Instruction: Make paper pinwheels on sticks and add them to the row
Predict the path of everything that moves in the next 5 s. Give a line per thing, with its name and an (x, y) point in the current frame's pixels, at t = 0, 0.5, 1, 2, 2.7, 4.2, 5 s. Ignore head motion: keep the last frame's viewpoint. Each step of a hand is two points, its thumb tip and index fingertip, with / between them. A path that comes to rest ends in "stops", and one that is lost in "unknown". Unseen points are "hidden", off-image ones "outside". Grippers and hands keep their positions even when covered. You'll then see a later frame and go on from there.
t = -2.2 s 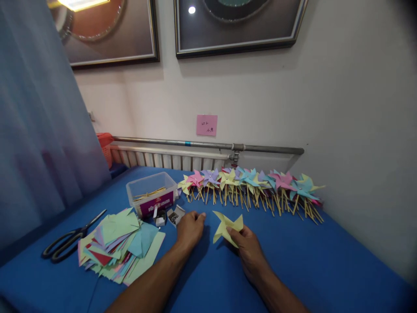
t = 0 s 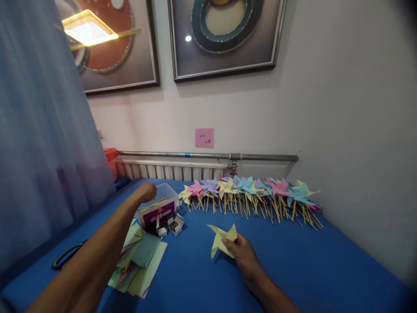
thin wooden stick: hidden (197, 240) (200, 236) (204, 228) (208, 233) (203, 227) (199, 237)
left hand: (158, 184)/(158, 186) (197, 229)/(204, 208) (201, 238)/(206, 213) (203, 227)/(204, 234) (207, 233)/(208, 237) (208, 231)/(203, 230) (204, 224)/(205, 227)

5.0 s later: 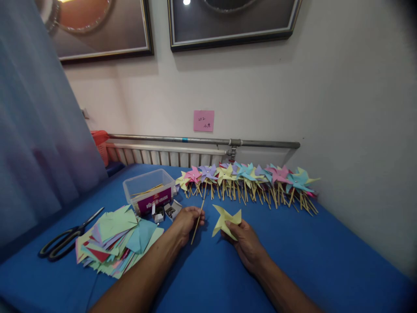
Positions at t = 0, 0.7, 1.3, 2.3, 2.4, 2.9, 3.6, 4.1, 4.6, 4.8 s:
thin wooden stick: (197, 223) (197, 220) (196, 218) (203, 219) (203, 219) (199, 222) (201, 209) stops

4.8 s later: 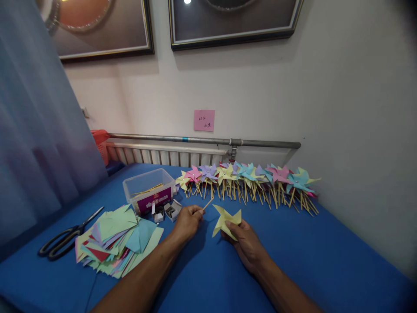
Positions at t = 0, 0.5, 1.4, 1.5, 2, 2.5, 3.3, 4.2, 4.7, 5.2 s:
thin wooden stick: (203, 210) (207, 217) (214, 225) (214, 225) hidden hidden hidden hidden hidden hidden
left hand: (202, 211)/(205, 215) (205, 218)/(210, 222) (212, 227)/(215, 230) (213, 228)/(216, 230) (217, 232)/(216, 233) (214, 229)/(216, 234) (216, 232)/(215, 236) (214, 232)/(214, 238) (216, 233)/(215, 238) (214, 231)/(212, 236)

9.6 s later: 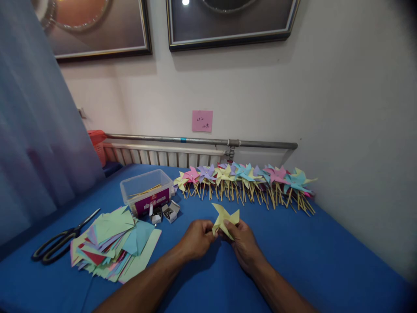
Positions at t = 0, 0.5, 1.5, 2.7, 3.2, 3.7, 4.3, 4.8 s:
yellow paper pinwheel: (225, 220) (226, 220) (234, 214) (224, 199) (224, 200) (223, 199) (225, 201) (231, 202)
thin wooden stick: hidden hidden (217, 228) (215, 216) (214, 218) (214, 218) (213, 219) (220, 222)
left hand: (218, 234)/(214, 238) (218, 234)/(213, 239) (208, 235)/(211, 238) (208, 227)/(209, 231) (208, 227)/(209, 230) (208, 226)/(208, 230) (207, 226)/(208, 230) (213, 231)/(214, 236)
right hand: (223, 218)/(223, 217) (223, 218)/(222, 218) (231, 212)/(234, 212) (238, 209)/(234, 218) (227, 216)/(224, 218) (228, 214)/(228, 224) (219, 222)/(221, 233) (218, 223)/(219, 231)

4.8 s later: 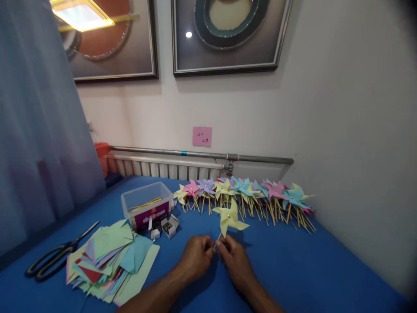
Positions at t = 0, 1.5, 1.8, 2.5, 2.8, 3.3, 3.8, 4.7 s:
yellow paper pinwheel: (229, 217) hidden (186, 182) (185, 188) stops
thin wooden stick: (218, 238) hidden (185, 196) hidden hidden hidden hidden hidden
right hand: (216, 239)/(218, 248) (210, 235)/(210, 244) stops

